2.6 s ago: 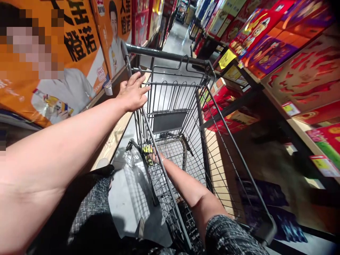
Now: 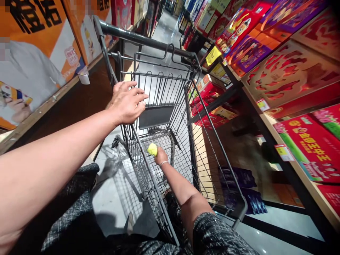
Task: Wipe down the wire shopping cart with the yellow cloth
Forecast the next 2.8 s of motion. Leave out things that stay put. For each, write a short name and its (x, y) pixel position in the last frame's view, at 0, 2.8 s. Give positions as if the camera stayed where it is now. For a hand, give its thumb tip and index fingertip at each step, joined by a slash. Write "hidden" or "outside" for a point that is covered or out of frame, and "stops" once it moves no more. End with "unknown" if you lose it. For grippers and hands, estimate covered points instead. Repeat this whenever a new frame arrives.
yellow cleaning cloth: (152, 149) (139, 163)
left hand: (146, 102)/(148, 98) (152, 118)/(153, 120)
right hand: (158, 156)/(157, 150) (143, 169)/(141, 161)

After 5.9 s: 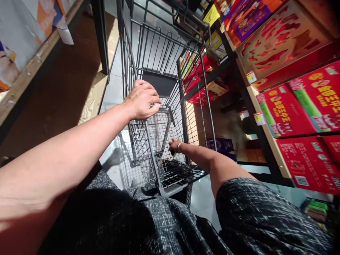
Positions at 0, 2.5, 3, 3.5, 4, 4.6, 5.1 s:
grey wire shopping cart: (162, 117) (174, 105) (172, 107) (172, 110) (176, 107) (175, 106) (180, 114)
yellow cleaning cloth: (172, 149) hidden (175, 145) (177, 157) (214, 142) (196, 108) (178, 96)
left hand: (161, 105)/(161, 105) (174, 81)/(157, 82) (171, 85)/(156, 87) (173, 90)/(160, 96) (199, 113)/(188, 112) (110, 55)/(106, 19) (55, 52)/(82, 36)

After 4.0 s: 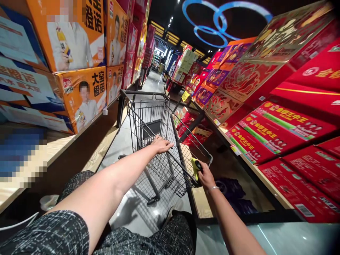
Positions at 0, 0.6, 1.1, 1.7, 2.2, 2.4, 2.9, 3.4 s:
grey wire shopping cart: (162, 142) (158, 139) (157, 141) (138, 140) (153, 138) (160, 138) (163, 141) (162, 143)
yellow cleaning cloth: (196, 168) (175, 141) (158, 133) (109, 134) (117, 137) (114, 129) (127, 136) (142, 148)
left hand: (175, 143)/(171, 145) (126, 118)/(127, 108) (111, 119)/(118, 114) (83, 108)/(114, 117) (108, 125)/(118, 122) (106, 133)/(118, 121) (109, 130)/(116, 121) (108, 131)/(116, 120)
right hand: (199, 170)/(196, 160) (177, 150)/(175, 139) (159, 142)/(159, 129) (118, 139)/(106, 133) (129, 139)/(118, 132) (124, 132)/(114, 126) (132, 138)/(124, 134) (142, 149)/(137, 145)

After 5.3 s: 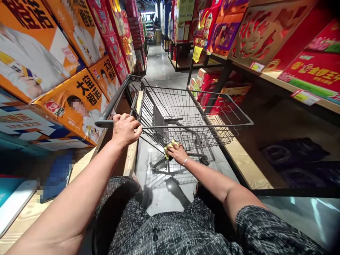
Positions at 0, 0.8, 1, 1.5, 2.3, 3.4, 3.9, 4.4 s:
yellow cleaning cloth: (170, 149) (177, 141) (179, 140) (213, 123) hidden (207, 132) (206, 148) (211, 126)
left hand: (142, 126)/(141, 127) (149, 135)/(155, 124) (149, 134)/(154, 124) (149, 137)/(152, 130) (145, 136)/(144, 131) (172, 133)/(172, 129) stops

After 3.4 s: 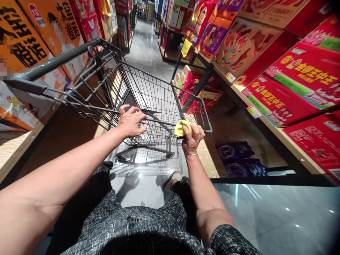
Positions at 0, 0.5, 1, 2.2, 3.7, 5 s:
grey wire shopping cart: (144, 115) (146, 112) (148, 111) (149, 109) (147, 115) (143, 121)
yellow cleaning cloth: (181, 129) (177, 144) (186, 124) (191, 128) (168, 163) hidden
left hand: (147, 126)/(147, 121) (147, 125)/(147, 120) (149, 125)/(149, 120) (149, 117)/(144, 100) (145, 134)/(149, 129) (132, 138)/(131, 139)
right hand: (185, 135)/(180, 129) (185, 148)/(179, 142) (191, 133)/(187, 121) (198, 134)/(193, 129) (178, 166)/(168, 158) unknown

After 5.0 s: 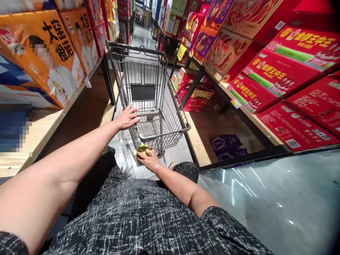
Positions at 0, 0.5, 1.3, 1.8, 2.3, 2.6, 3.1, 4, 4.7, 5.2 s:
grey wire shopping cart: (147, 106) (145, 106) (141, 106) (139, 106) (140, 106) (141, 107) (141, 107) (136, 103) stops
yellow cleaning cloth: hidden (135, 143) (133, 131) (144, 133) (137, 147) (119, 136) (141, 138) (139, 126) (148, 108) (146, 131)
left hand: (139, 119)/(137, 122) (131, 121)/(130, 114) (116, 120)/(121, 113) (124, 118)/(124, 114) (123, 120)/(123, 115) (121, 118)/(122, 114) (117, 115)/(119, 113) (123, 118)/(126, 120) (121, 116)/(121, 122) (134, 121)/(135, 127)

